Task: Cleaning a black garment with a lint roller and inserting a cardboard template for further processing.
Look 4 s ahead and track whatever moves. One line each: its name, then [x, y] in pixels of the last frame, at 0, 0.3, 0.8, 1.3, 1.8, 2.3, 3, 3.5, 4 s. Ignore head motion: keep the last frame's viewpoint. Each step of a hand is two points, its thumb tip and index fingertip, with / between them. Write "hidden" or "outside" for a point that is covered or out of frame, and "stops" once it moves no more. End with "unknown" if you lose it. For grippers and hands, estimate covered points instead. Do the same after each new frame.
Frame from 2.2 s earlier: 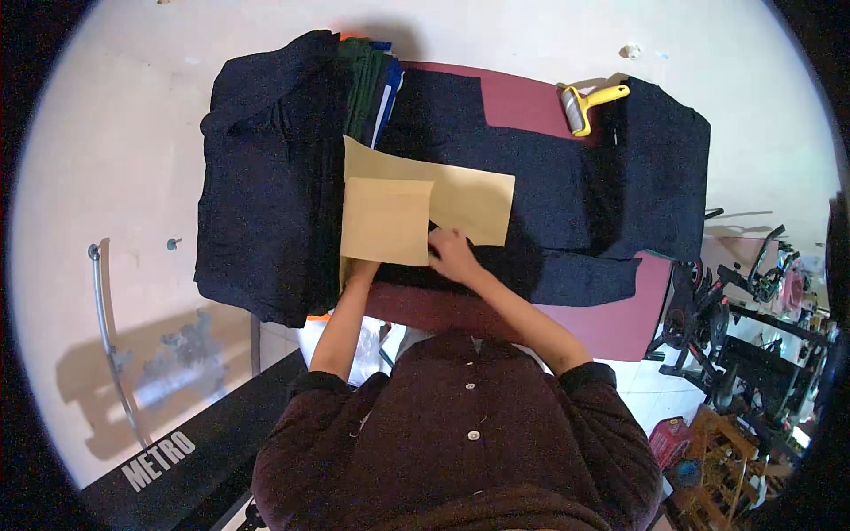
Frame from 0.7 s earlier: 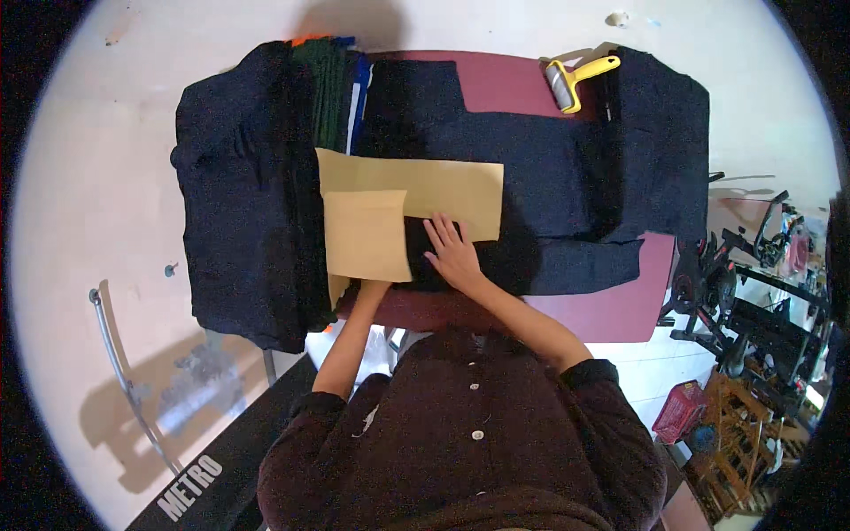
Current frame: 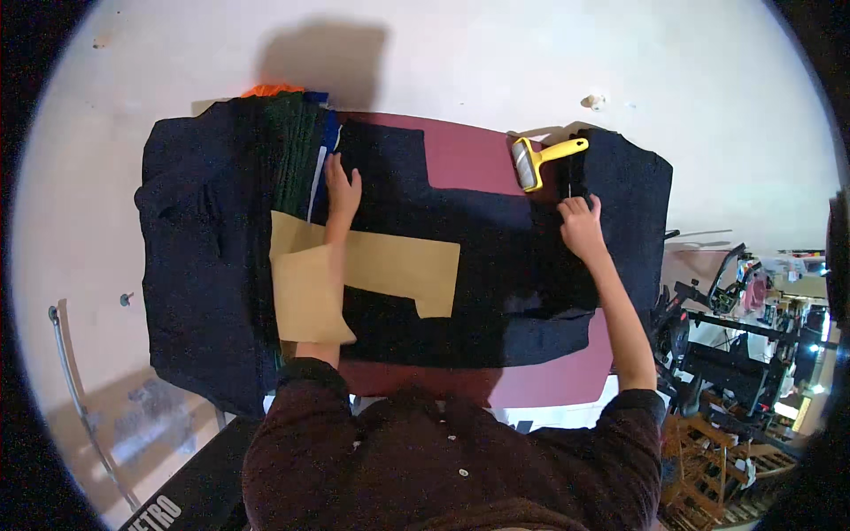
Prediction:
black T-shirt: [485, 265] [484, 263] [480, 265] [475, 304] [478, 312] [476, 308] [471, 303] stops
tan cardboard folding template: [356, 263] [356, 263] [356, 263] [356, 263] [356, 263] [356, 263] [356, 263] [356, 263] [302, 249]
left hand: [355, 170]/[339, 153] [360, 162]/[345, 146] [351, 141]/[343, 131] [319, 308]/[311, 289] [373, 278]/[371, 258] [388, 250]/[388, 226] [363, 359]/[383, 339] [335, 349]/[352, 331] [337, 334]/[350, 317]
right hand: [566, 225]/[561, 207] [565, 218]/[560, 203] [566, 210]/[566, 208] [593, 300]/[586, 284] [601, 270]/[608, 265] [626, 271]/[628, 275] [572, 328]/[586, 324] [578, 323]/[580, 323] [578, 330]/[577, 327]

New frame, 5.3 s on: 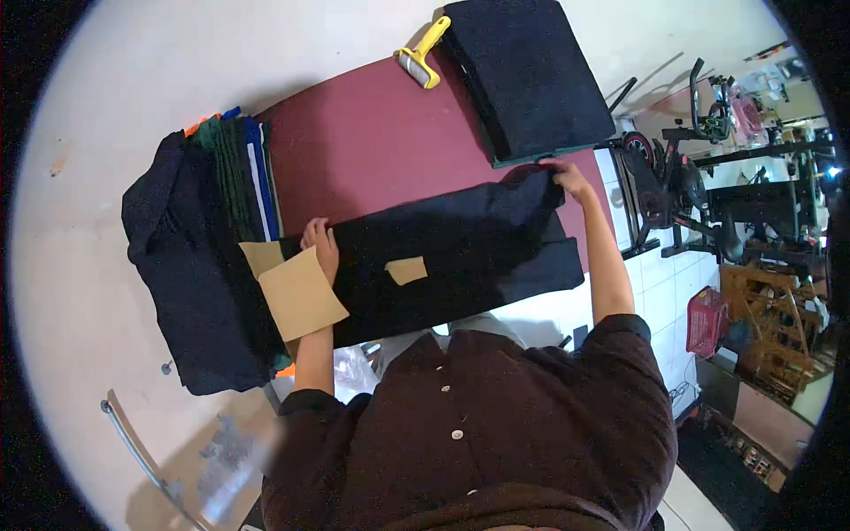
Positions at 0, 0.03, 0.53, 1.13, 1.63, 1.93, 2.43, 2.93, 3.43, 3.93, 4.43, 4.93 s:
left hand: [331, 228]/[325, 217] [329, 227]/[324, 218] [324, 231]/[323, 222] [324, 235]/[322, 224] [324, 236]/[322, 225] [326, 234]/[323, 220] [397, 259]/[407, 234] [394, 255]/[404, 233] [392, 257]/[403, 233] [390, 258]/[402, 233] [390, 265]/[402, 243] [367, 248]/[361, 227]
right hand: [554, 176]/[547, 163] [551, 179]/[543, 166] [577, 172]/[575, 166] [561, 221]/[572, 213] [565, 192]/[568, 194] [586, 188]/[584, 199] [563, 203]/[574, 200] [577, 233]/[581, 231] [563, 232]/[575, 233] [570, 211]/[565, 218] [568, 212]/[570, 216] [534, 199]/[548, 178]

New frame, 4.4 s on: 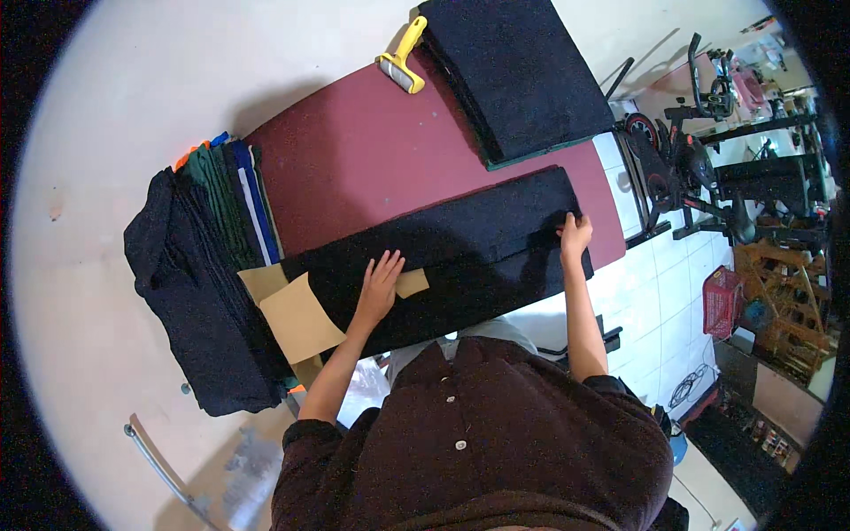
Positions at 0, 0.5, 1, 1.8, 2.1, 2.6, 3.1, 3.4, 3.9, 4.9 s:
black T-shirt: [442, 263] [442, 264] [474, 240] [468, 245] [469, 250] [462, 242] [454, 238] [466, 245] [482, 235] [480, 235]
left hand: [390, 281]/[400, 258] [366, 266]/[358, 245] [390, 247]/[382, 225] [379, 334]/[372, 313] [364, 328]/[363, 315] [364, 304]/[355, 291] [347, 269]/[329, 254] [367, 288]/[356, 266] [450, 248]/[453, 229] [598, 198]/[580, 185]
right hand: [569, 210]/[571, 214] [532, 200]/[545, 178] [573, 173]/[581, 153] [514, 216]/[517, 212] [409, 311]/[402, 296] [398, 276]/[407, 272] [380, 260]/[373, 239] [395, 282]/[383, 252] [600, 222]/[614, 214] [580, 218]/[582, 202]

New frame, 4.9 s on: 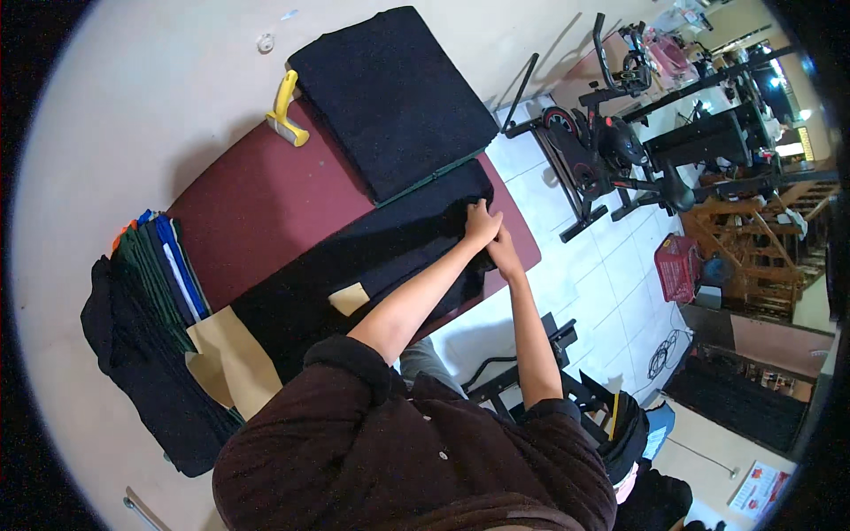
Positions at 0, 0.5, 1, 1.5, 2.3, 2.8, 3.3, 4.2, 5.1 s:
black T-shirt: [385, 272] [327, 288] [311, 319] [306, 321] [305, 318] [307, 306] [310, 303] [327, 290] [385, 267]
left hand: [499, 210]/[481, 200] [396, 244]/[395, 229] [270, 343]/[267, 338] [266, 346]/[256, 337] [286, 344]/[267, 329] [290, 347]/[269, 336] [298, 367]/[276, 361] [281, 340]/[263, 328] [288, 339]/[264, 327]
right hand: [480, 235]/[481, 218] [447, 243]/[450, 220] [320, 302]/[307, 280] [326, 285]/[317, 260] [333, 303]/[323, 276] [343, 293]/[334, 266] [370, 291]/[374, 263] [375, 264]/[389, 266] [438, 256]/[435, 238]

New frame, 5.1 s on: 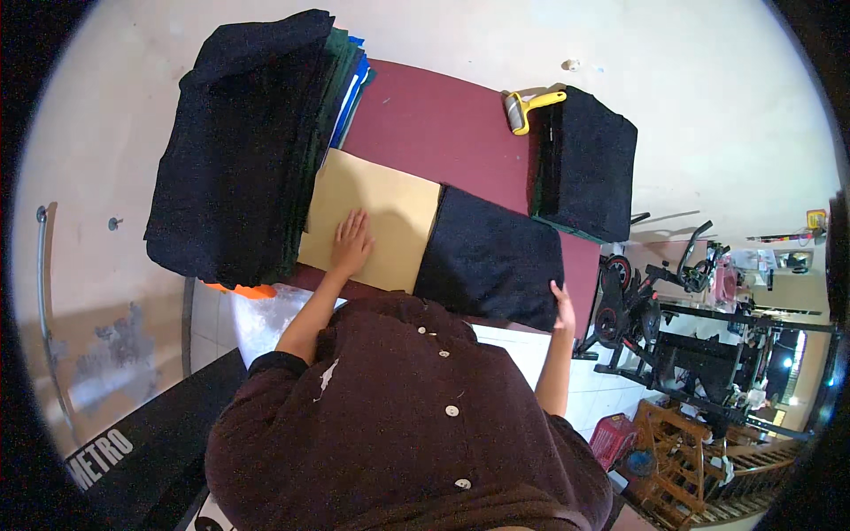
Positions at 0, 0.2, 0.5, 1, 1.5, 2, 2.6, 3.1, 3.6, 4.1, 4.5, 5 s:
black T-shirt: [491, 259] [528, 267] [567, 249] [521, 163] [449, 174] [444, 184] [440, 186] stops
yellow lint roller: [526, 109] [526, 109] [526, 109] [526, 109] [526, 109] [526, 109] [526, 109] [528, 116] [437, 136] [410, 152] [388, 224] [399, 197]
left hand: [372, 239]/[367, 211] [373, 239]/[368, 212] [427, 229]/[416, 188] [497, 93]/[505, 94] [374, 207]/[390, 201] [385, 228]/[375, 224] [375, 249]/[366, 247] [381, 252]/[375, 257] [381, 253]/[377, 253] [382, 246]/[381, 248] [355, 251]/[357, 251] [334, 254]/[334, 249]
right hand: [556, 281]/[554, 270] [587, 282]/[587, 266] [606, 259]/[605, 226] [599, 151]/[579, 123] [455, 255]/[441, 229] [480, 242]/[493, 240] [492, 236]/[503, 235] [539, 111]/[541, 104] [434, 134]/[439, 142] [403, 146]/[401, 151] [379, 223]/[383, 229] [402, 197]/[402, 206]

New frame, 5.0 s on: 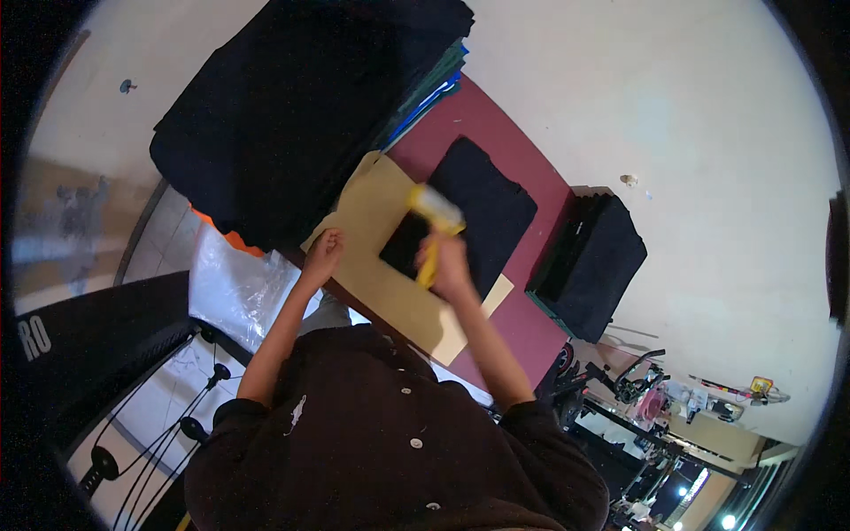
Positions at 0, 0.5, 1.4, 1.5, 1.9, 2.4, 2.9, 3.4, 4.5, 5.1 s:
yellow lint roller: [434, 223] [480, 204] [441, 272] [484, 245] [497, 222] [454, 292] [501, 264] [506, 257] [445, 281] [433, 269]
left hand: [340, 242]/[341, 236] [406, 253]/[407, 232] [403, 240]/[409, 218] [403, 240]/[413, 218] [404, 240]/[413, 217] [403, 238]/[412, 215] [399, 239]/[409, 218] [401, 241]/[408, 217] [380, 251]/[375, 243] [376, 251]/[375, 245]
right hand: [436, 224]/[432, 232] [483, 196]/[474, 199] [451, 270]/[437, 276] [491, 242]/[477, 248] [500, 216]/[491, 223] [454, 290]/[446, 295] [505, 264]/[490, 271] [508, 258]/[496, 266] [445, 279]/[438, 283] [433, 269]/[425, 273]

